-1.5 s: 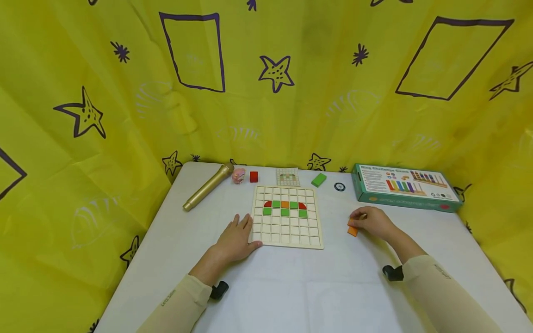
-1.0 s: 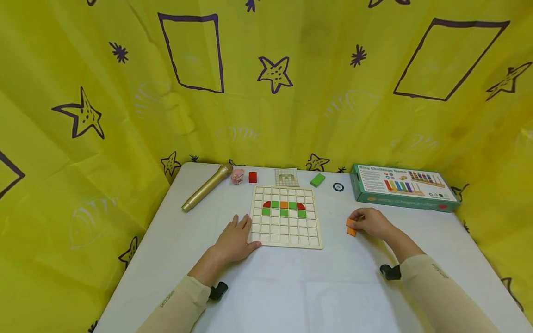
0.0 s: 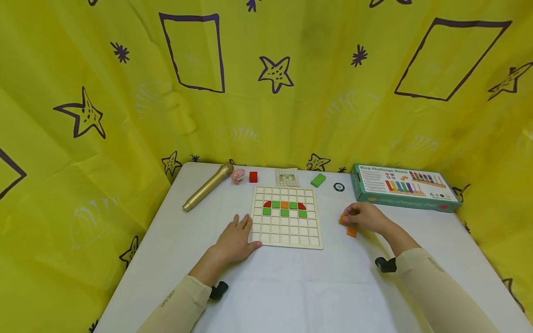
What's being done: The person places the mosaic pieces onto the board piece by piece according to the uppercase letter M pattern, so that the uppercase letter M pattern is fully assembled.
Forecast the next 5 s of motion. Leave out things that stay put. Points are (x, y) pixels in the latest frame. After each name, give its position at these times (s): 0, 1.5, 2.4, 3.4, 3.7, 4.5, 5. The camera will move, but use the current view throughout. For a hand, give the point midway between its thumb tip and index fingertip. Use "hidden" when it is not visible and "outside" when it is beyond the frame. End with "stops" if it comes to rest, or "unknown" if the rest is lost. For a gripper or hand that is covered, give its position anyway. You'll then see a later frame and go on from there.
orange square mosaic tile: (343, 220) (308, 210) (290, 213) (271, 217) (267, 218) stops
right hand: (348, 220) (311, 209) (293, 211) (274, 214) (271, 216) stops

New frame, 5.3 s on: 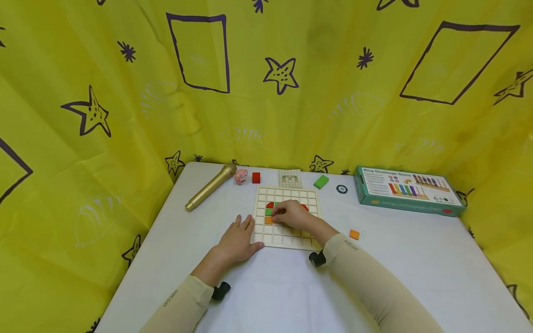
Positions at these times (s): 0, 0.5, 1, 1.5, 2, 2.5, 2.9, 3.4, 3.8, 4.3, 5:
right hand: (275, 219) (288, 217) (302, 217) (314, 217) (324, 219) (334, 221) (340, 224) (348, 227) (352, 231) (354, 234) (356, 236)

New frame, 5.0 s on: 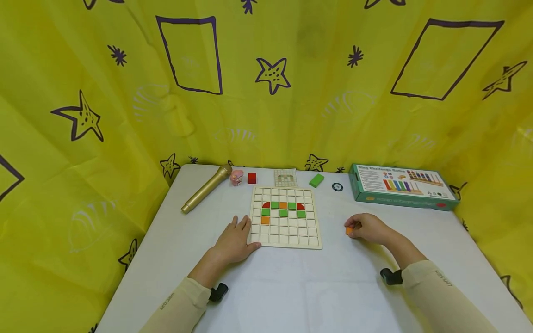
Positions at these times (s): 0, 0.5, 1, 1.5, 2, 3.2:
orange square mosaic tile: (349, 230) (348, 229) (338, 224) (325, 220) (315, 219) hidden
right hand: (352, 233) (350, 232) (342, 224) (329, 218) (319, 217) unknown

